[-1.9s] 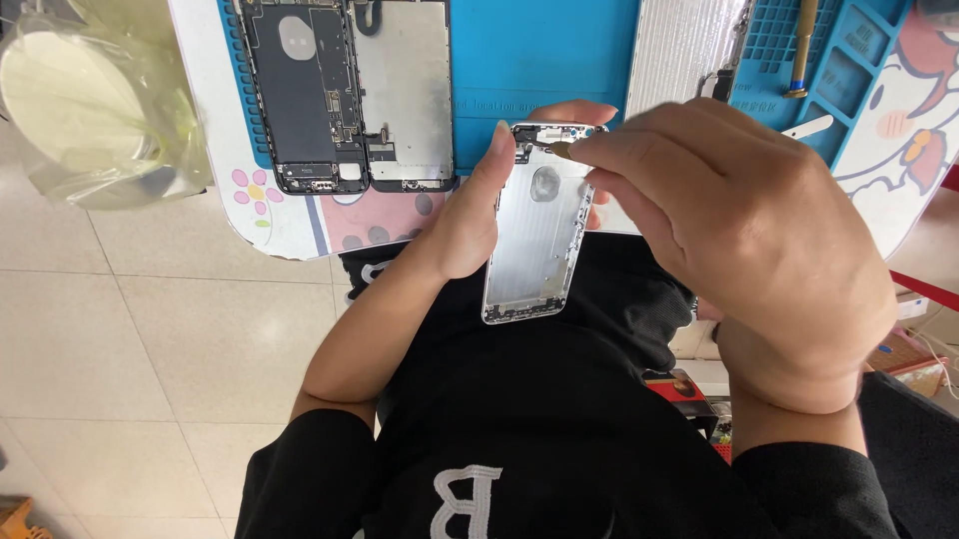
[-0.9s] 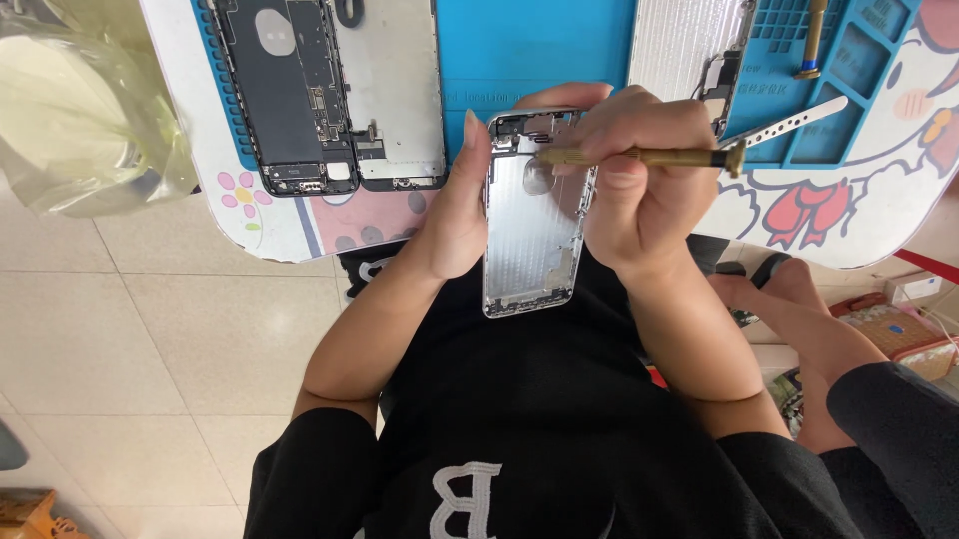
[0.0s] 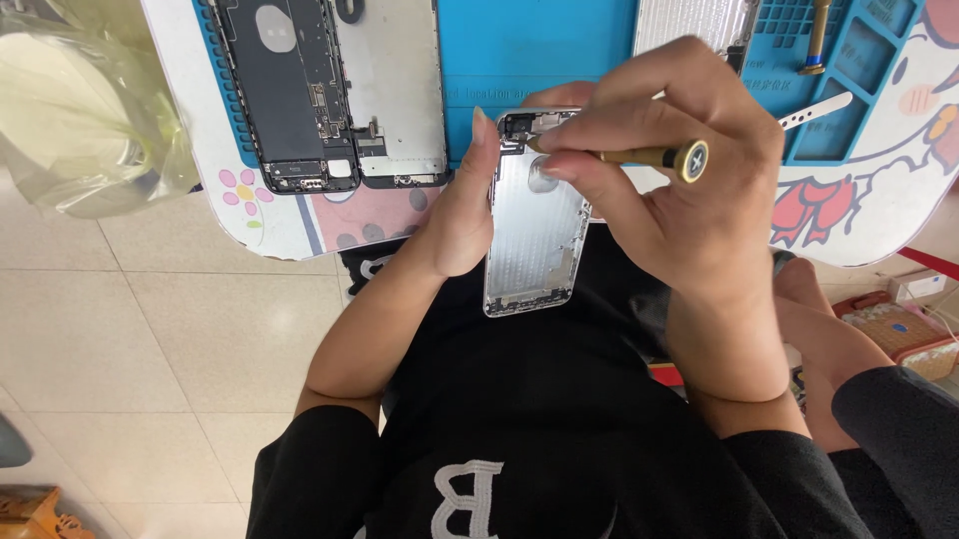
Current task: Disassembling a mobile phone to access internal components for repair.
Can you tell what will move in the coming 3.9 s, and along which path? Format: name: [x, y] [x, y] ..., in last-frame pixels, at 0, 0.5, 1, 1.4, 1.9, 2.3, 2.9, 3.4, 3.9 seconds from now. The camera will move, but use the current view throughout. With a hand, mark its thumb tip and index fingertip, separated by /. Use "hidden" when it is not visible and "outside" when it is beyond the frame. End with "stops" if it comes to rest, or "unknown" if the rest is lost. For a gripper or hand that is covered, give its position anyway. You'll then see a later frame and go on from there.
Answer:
gold precision screwdriver: [617, 154] [590, 173] hidden hidden hidden hidden hidden [567, 112] hidden
left hand: [466, 112]/[577, 118] [464, 105]/[591, 105] [465, 111]/[574, 107] [457, 108]/[591, 159] [457, 109]/[589, 153] [458, 108]/[572, 155] [452, 103]/[564, 143] [458, 107]/[565, 109] [435, 101]/[563, 92]
right hand: [545, 155]/[575, 130] [531, 185]/[582, 153] [521, 170]/[575, 128] [515, 153]/[579, 137] [528, 150]/[584, 137] [552, 167]/[563, 123] [546, 127]/[577, 103] [526, 143]/[551, 87] [576, 104]/[603, 88]

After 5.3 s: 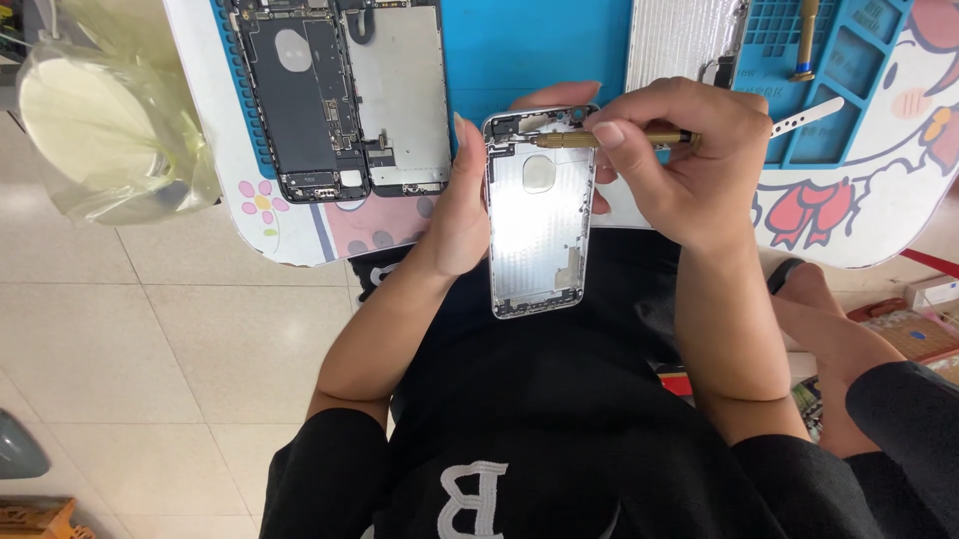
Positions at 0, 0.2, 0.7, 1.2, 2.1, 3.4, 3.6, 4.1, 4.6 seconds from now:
gold precision screwdriver: [617, 138] [618, 142] [613, 140] [613, 143] [588, 75] [603, 26] [646, 122] [635, 143] [615, 150]
left hand: [453, 118]/[580, 99] [454, 119]/[579, 100] [452, 121]/[577, 101] [451, 121]/[578, 100] [448, 124]/[574, 111] [447, 125]/[574, 111] [447, 128]/[567, 95] [467, 126]/[563, 108] [471, 127]/[561, 117]
right hand: [603, 115]/[612, 131] [600, 119]/[607, 129] [595, 120]/[605, 124] [596, 119]/[607, 123] [597, 83]/[557, 35] [647, 63]/[650, 39] [626, 123]/[629, 102] [615, 147]/[608, 119] [591, 163]/[584, 127]

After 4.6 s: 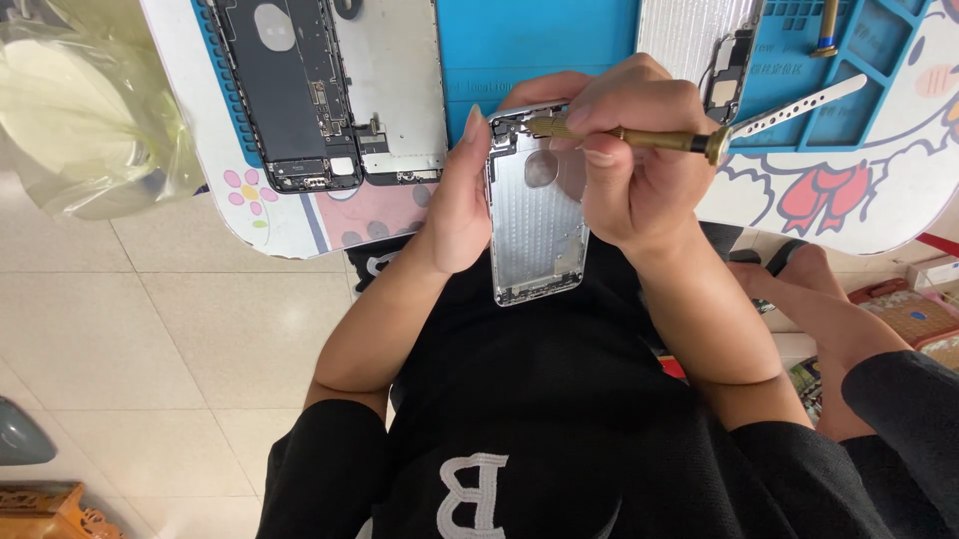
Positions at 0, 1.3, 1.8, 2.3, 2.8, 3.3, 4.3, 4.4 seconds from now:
gold precision screwdriver: [626, 136] [533, 124] [567, 122] [556, 119] [555, 118] [573, 109] [554, 123] [553, 124]
left hand: [469, 110]/[566, 98] [480, 106]/[585, 116] [478, 99]/[581, 99] [476, 94]/[587, 136] [474, 98]/[582, 119] [475, 103]/[589, 116] [479, 101]/[592, 116] [480, 102]/[593, 104]
right hand: [600, 151]/[592, 110] [535, 146]/[549, 112] [560, 167]/[533, 108] [553, 148]/[533, 91] [566, 144]/[540, 87] [574, 135]/[561, 93] [554, 144]/[547, 97] [557, 142]/[549, 99]

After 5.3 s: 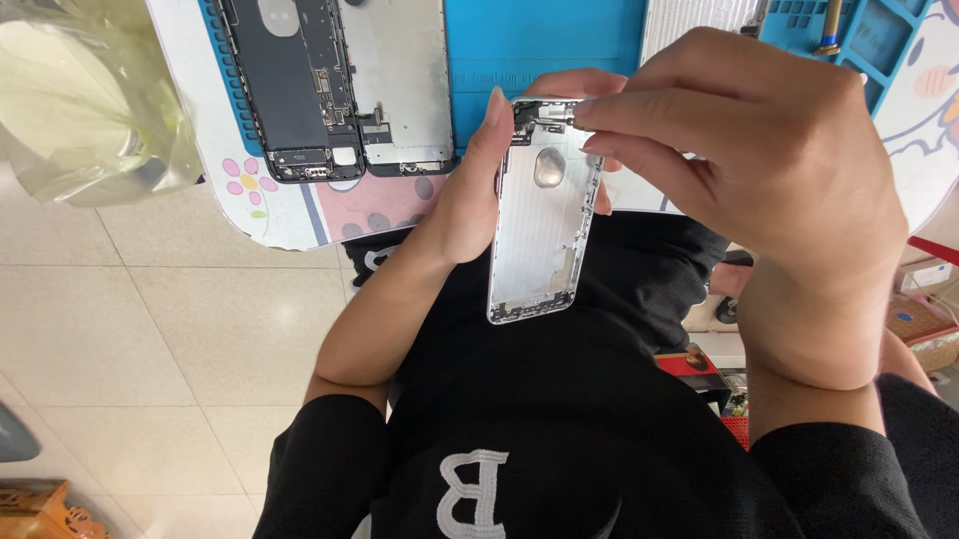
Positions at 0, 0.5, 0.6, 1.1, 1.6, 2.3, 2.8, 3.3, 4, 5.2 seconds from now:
left hand: [487, 91]/[603, 97] [488, 93]/[600, 97] [486, 93]/[600, 97] [493, 95]/[601, 100] [493, 103]/[600, 107] [489, 88]/[599, 88] [483, 83]/[601, 81] [479, 89]/[599, 81] [493, 92]/[600, 91] [486, 86]/[605, 63]
right hand: [583, 153]/[595, 117] [582, 145]/[598, 117] [588, 143]/[599, 114] [584, 150]/[590, 126] [579, 142]/[572, 89] [586, 135]/[569, 101] [590, 122]/[579, 88] [592, 133]/[606, 117] [596, 141]/[592, 127] [595, 136]/[606, 113]

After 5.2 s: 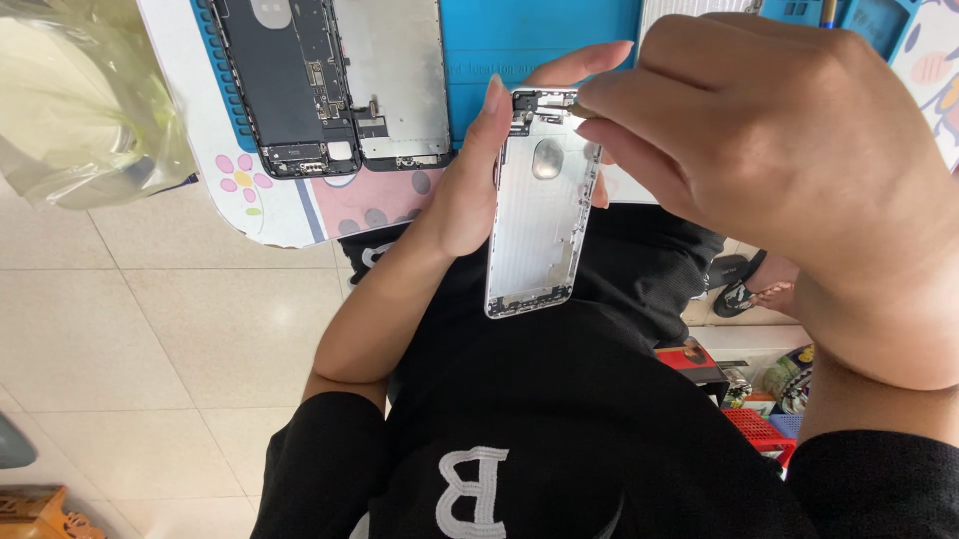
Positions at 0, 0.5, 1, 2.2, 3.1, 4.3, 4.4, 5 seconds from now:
left hand: [486, 79]/[608, 56] [493, 74]/[610, 65] [498, 87]/[616, 64] [500, 88]/[609, 92] [505, 85]/[603, 85] [489, 83]/[608, 65] stops
right hand: [598, 129]/[609, 106] [595, 126]/[592, 103] [603, 118]/[602, 106] [601, 131]/[588, 95] [620, 124]/[597, 101] outside [637, 6]/[637, 3] [637, 5]/outside

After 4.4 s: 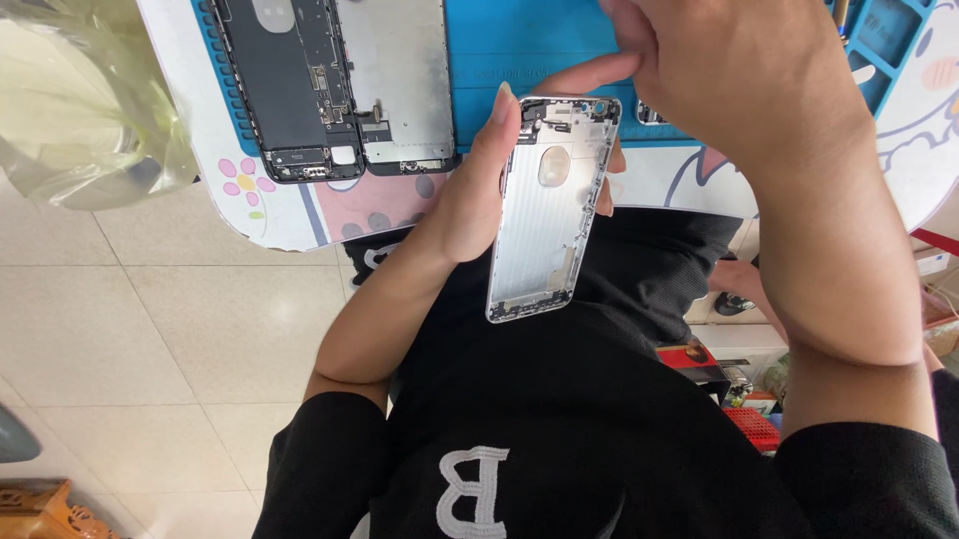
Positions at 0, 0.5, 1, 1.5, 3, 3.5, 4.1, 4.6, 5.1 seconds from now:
gold precision screwdriver: hidden hidden hidden hidden [576, 129] [578, 127] [591, 126] [579, 122] [617, 146]
left hand: [494, 90]/[612, 71] [491, 92]/[609, 73] [493, 90]/[614, 71] [494, 90]/[614, 71] [497, 97]/[592, 103] [498, 99]/[586, 105] [494, 87]/[593, 104] [495, 84]/[588, 81] [489, 108]/[609, 64]

